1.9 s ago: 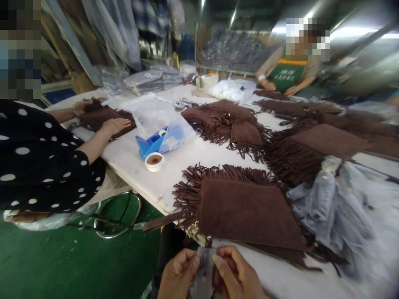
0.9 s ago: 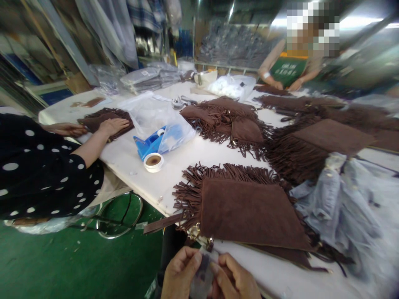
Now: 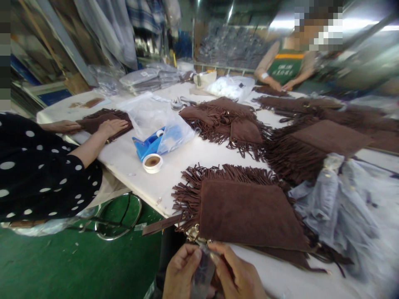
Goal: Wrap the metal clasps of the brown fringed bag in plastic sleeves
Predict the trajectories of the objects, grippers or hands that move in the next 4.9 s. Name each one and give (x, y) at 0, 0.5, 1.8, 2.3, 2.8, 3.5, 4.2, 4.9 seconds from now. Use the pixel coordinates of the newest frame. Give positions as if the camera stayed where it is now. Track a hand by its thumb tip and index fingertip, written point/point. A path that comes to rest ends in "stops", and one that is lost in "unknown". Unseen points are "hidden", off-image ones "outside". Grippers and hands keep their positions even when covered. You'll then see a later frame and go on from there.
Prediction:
translucent plastic sleeve: (203, 272) (206, 271) hidden hidden (212, 267) (209, 269) (208, 272) (201, 272)

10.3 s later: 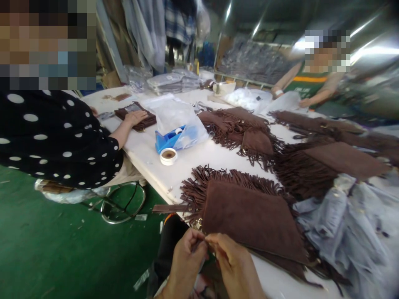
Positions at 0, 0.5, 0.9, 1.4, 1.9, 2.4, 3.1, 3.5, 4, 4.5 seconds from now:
translucent plastic sleeve: (203, 261) (202, 267) (203, 265) (202, 263) (206, 262) (210, 265) (207, 266) (202, 269) stops
left hand: (207, 244)/(206, 243) (209, 245)/(207, 242) (211, 238)/(207, 245) (207, 240)/(208, 244) (207, 237)/(205, 244) (210, 237)/(210, 241) (209, 236)/(211, 244) (215, 242)/(213, 247) (213, 245)/(210, 250) (213, 246)/(209, 258)
right hand: (216, 248)/(204, 242) (215, 243)/(205, 241) (220, 243)/(210, 231) (221, 245)/(213, 232) (220, 244)/(213, 231) (221, 247)/(211, 230) (221, 244)/(213, 233) (222, 246)/(214, 236) (220, 248)/(217, 251) (218, 249)/(211, 256)

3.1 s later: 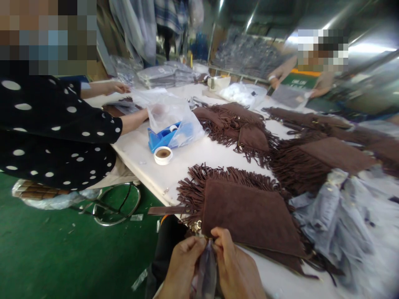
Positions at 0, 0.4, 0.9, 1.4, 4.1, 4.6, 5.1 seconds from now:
translucent plastic sleeve: (207, 270) (202, 273) (200, 273) (199, 273) hidden hidden hidden
left hand: (209, 238)/(210, 245) (216, 245)/(213, 249) (213, 247)/(210, 252) (213, 248)/(209, 260) unknown
right hand: (221, 246)/(212, 235) (222, 247)/(214, 238) (220, 250)/(216, 253) (218, 251)/(211, 257) outside outside outside

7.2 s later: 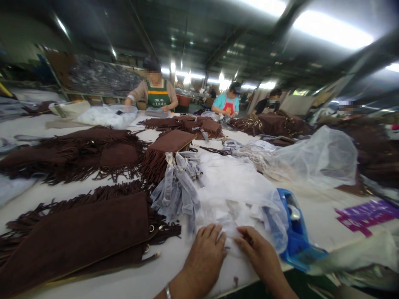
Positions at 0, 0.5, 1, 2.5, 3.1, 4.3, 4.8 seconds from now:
brown fringed bag with wrist strap: (81, 235) (81, 235) (81, 235) (81, 235) (65, 246) (40, 260) (26, 263)
translucent plastic sleeve: (231, 235) (206, 264) outside hidden hidden hidden hidden
left hand: (228, 253)/(228, 236) (226, 255)/(229, 236) (134, 292)/(157, 293) unknown

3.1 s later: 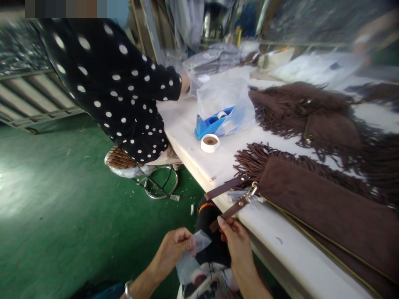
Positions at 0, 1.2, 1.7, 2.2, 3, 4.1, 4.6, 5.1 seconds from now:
brown fringed bag with wrist strap: (324, 208) (325, 210) (333, 208) (327, 218) (335, 221) (334, 215) stops
translucent plastic sleeve: (191, 255) (199, 253) (214, 253) (218, 249) (226, 243) (245, 217) (246, 220) (232, 238)
left hand: (197, 240)/(194, 246) (207, 242)/(204, 246) (217, 241)/(218, 242) unknown
right hand: (221, 216)/(223, 224) (220, 224)/(219, 229) (223, 233)/(221, 235) (263, 225)/(256, 209) (265, 218)/(257, 203) (254, 217)/(254, 211) (260, 212)/(257, 214) (260, 211)/(258, 214)

